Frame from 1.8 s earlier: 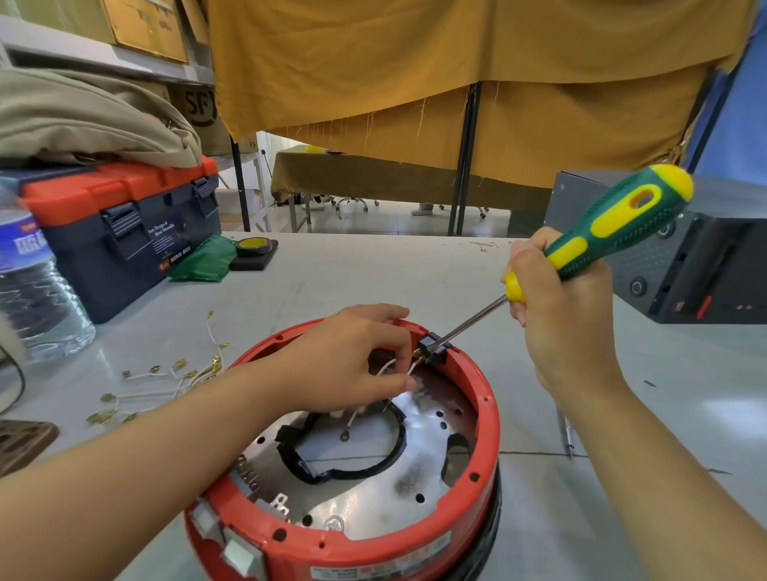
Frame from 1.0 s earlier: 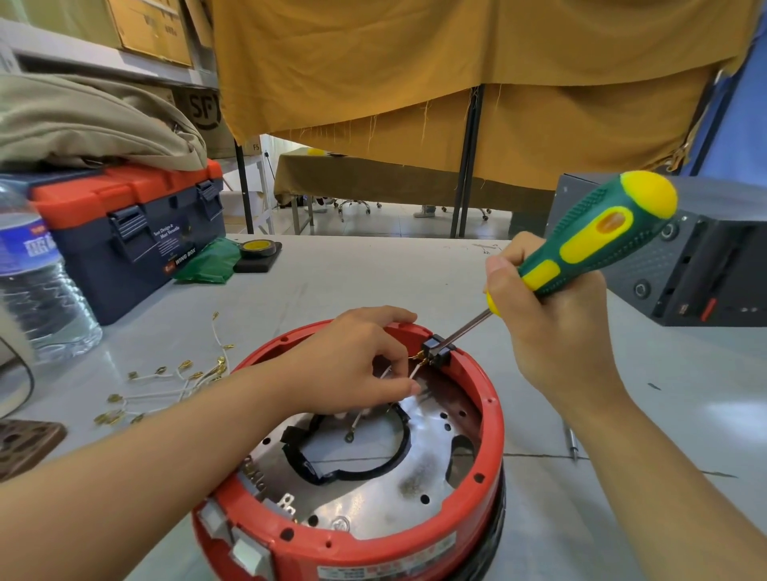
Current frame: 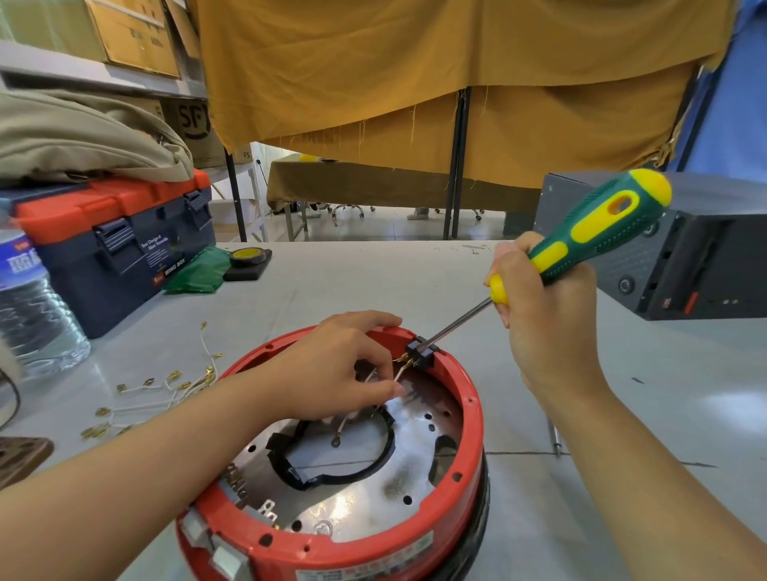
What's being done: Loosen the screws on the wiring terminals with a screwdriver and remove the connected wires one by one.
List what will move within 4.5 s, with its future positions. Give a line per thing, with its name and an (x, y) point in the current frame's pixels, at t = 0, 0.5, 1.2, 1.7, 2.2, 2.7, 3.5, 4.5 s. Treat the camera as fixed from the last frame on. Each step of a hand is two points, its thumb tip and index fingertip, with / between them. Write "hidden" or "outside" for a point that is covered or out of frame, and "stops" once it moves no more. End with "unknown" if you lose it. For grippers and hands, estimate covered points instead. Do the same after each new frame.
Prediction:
green and yellow screwdriver: (556, 255) (501, 280) (548, 253) (564, 258) (565, 262) (571, 266) (481, 299) (544, 267)
short white wire with terminals: (395, 381) (396, 382) (394, 382) (381, 410) (394, 397) (304, 411) (167, 434) hidden
left hand: (406, 386)/(387, 396) (406, 385)/(390, 395) (405, 386)/(389, 395) (401, 383)/(389, 393) (402, 395)/(382, 397) (380, 358)/(371, 369) (184, 400)/(191, 392) (391, 381)/(376, 305)
right hand: (500, 245)/(503, 287) (442, 269)/(451, 316) (502, 250)/(501, 276) (517, 247)/(514, 271) (522, 247)/(517, 274) (535, 241)/(525, 273) (446, 270)/(426, 293) (505, 242)/(492, 279)

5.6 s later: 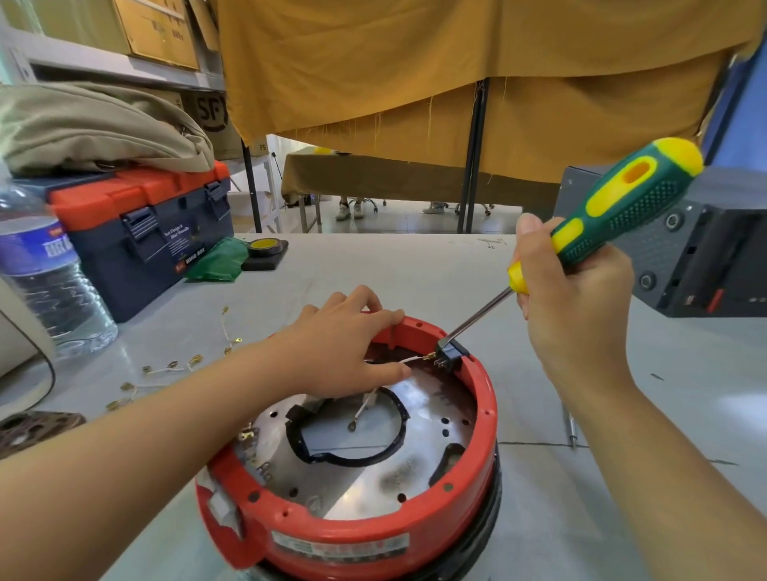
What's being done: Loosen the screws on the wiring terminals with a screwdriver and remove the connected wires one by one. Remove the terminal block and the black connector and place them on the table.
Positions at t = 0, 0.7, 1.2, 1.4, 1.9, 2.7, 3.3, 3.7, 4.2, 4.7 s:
green and yellow screwdriver: (575, 237) (557, 240) (539, 244) (542, 241) (567, 248) (550, 265) (481, 294) (486, 266) (534, 347) (544, 393)
short white wire with ring terminal: (369, 395) (369, 395) (370, 391) (370, 395) (367, 394) (362, 347) (177, 391) hidden hidden hidden
left hand: (416, 364)/(410, 307) (419, 357)/(402, 314) (413, 358)/(402, 366) (414, 359)/(400, 367) (407, 358)/(396, 369) (381, 307)/(374, 324) (208, 350)/(197, 361) (256, 318)/(243, 319) (391, 372)/(391, 315) (390, 370)/(379, 299)
right hand: (530, 215)/(525, 272) (518, 222)/(515, 286) (499, 233)/(495, 295) (509, 225)/(510, 280) (534, 234)/(530, 270) (488, 245)/(486, 255) (452, 279)/(449, 290) (449, 265)/(461, 267) (527, 361)/(503, 320) (521, 363)/(508, 360)

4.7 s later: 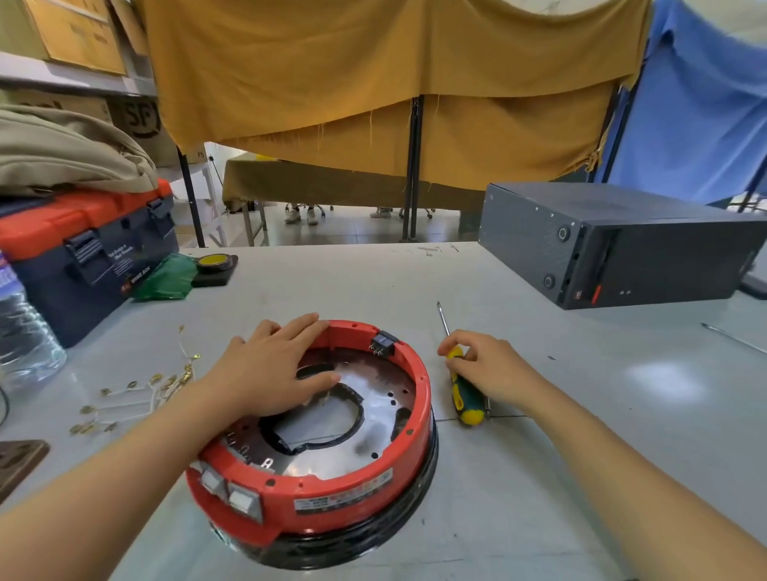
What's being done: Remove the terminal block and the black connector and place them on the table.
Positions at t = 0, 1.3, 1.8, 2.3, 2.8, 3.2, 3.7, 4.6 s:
green and yellow screwdriver: (460, 377) (454, 413) stops
round red cooker base: (316, 438) (319, 437) (318, 436) (319, 433) (320, 432) (317, 426) (322, 427) (329, 425)
black power connector: (382, 344) (365, 339) (359, 338) (360, 338) (360, 334) (358, 320) (309, 291) (238, 341)
left hand: (341, 371)/(329, 311) (360, 345)/(361, 326) (351, 349)/(362, 325) (354, 346)/(358, 330) (354, 337)/(363, 320) (345, 321)/(357, 312) (307, 302)/(311, 281) (222, 341)/(239, 336)
right hand: (449, 356)/(438, 354) (357, 357)/(365, 337) (355, 350)/(361, 334) (357, 353)/(361, 336) (352, 344)/(360, 326) (362, 331)/(356, 317) (352, 347)/(346, 324) (358, 344)/(348, 334)

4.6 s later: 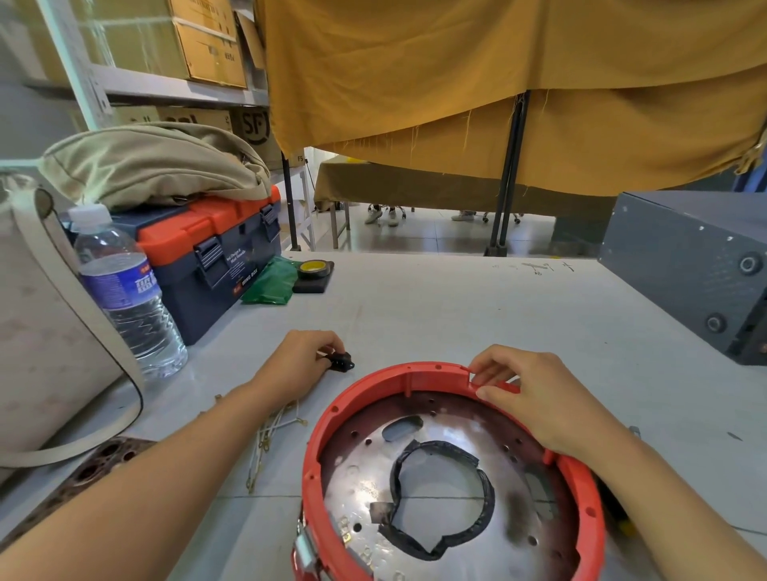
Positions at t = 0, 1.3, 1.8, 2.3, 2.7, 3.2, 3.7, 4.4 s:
round red cooker base: (448, 494) (444, 474) (440, 514) (431, 490) (430, 494) (435, 515) (450, 502) (451, 499)
gray rocker switch: hidden (326, 464) (326, 464) (326, 464) (326, 464) (449, 398) (459, 389) (459, 388)
left hand: (322, 358)/(340, 355) (348, 384)/(365, 372) (384, 376)/(398, 350) (359, 405)/(350, 371) (379, 372)/(390, 343) (433, 399)/(457, 367) (459, 376)/(466, 368) (452, 371)/(447, 365)
right hand: (476, 389)/(467, 376) (481, 388)/(477, 363) (452, 396)/(432, 357) (498, 380)/(471, 375) (494, 363)/(500, 355) (458, 389)/(462, 373) (464, 381)/(477, 370) (458, 375)/(478, 372)

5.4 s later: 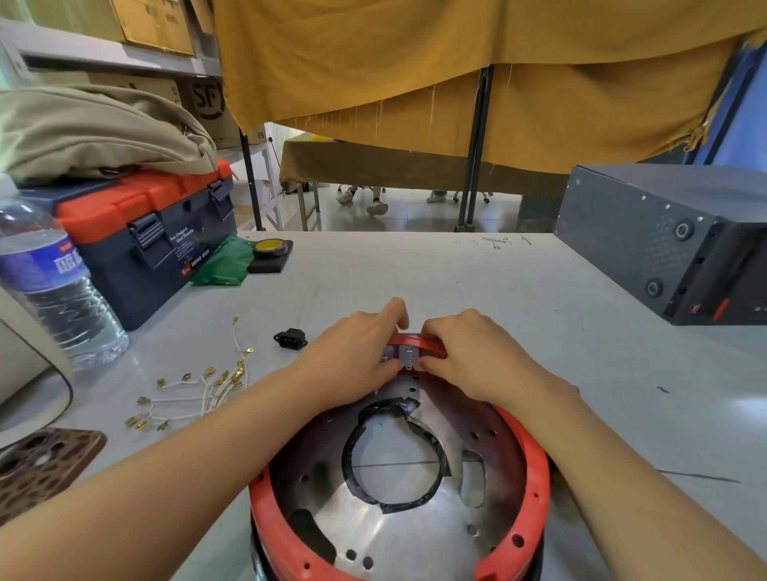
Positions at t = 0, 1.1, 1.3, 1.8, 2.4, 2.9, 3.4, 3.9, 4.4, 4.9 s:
round red cooker base: (399, 467) (398, 470) (397, 469) (398, 466) (407, 459) (414, 455) (413, 456) (405, 461) (386, 454) (387, 451)
gray rocker switch: (409, 355) (411, 344) (411, 344) (400, 322) (325, 296) (322, 333) (309, 333) stops
gray rocker switch: (389, 352) (389, 352) (389, 352) (389, 352) (389, 352) (389, 352) (389, 352) (389, 352) (403, 352) (405, 351)
left hand: (408, 355)/(404, 328) (400, 345)/(402, 347) (402, 346)/(400, 348) (407, 322)/(408, 316) (334, 297)/(329, 282) (333, 333)/(327, 321) (319, 339)/(319, 304) (380, 338)/(384, 334) (390, 331)/(406, 322) (404, 339)/(402, 330)
right hand: (414, 355)/(425, 348) (406, 354)/(415, 347) (410, 352)/(435, 351) (405, 353)/(395, 326) (403, 350)/(386, 334) (406, 356)/(395, 348) (405, 356)/(396, 350) (402, 339)/(394, 339) (409, 336)/(424, 334) (398, 337)/(416, 324)

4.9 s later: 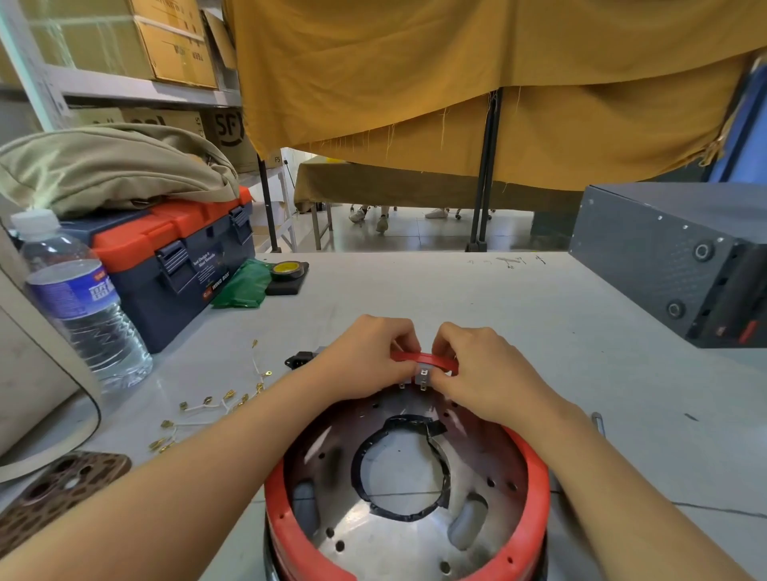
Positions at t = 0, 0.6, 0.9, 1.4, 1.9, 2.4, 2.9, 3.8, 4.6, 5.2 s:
gray rocker switch: (423, 376) (423, 375) (424, 373) (424, 374) (425, 371) (424, 372) (426, 372) (428, 360) (431, 345) (350, 318)
left hand: (421, 364)/(419, 355) (416, 361)/(418, 352) (416, 358)/(416, 355) (420, 359)/(416, 353) (423, 370)/(426, 351) (419, 371)/(421, 355) (417, 371)/(421, 354) (426, 368)/(430, 332) (425, 339)/(422, 339) (351, 319)/(357, 301)
right hand: (416, 362)/(433, 349) (418, 362)/(446, 358) (418, 361)/(445, 359) (425, 361)/(443, 355) (423, 365)/(441, 358) (427, 371)/(448, 364) (428, 372)/(448, 365) (429, 362)/(441, 360) (426, 359)/(428, 343) (420, 361)/(412, 314)

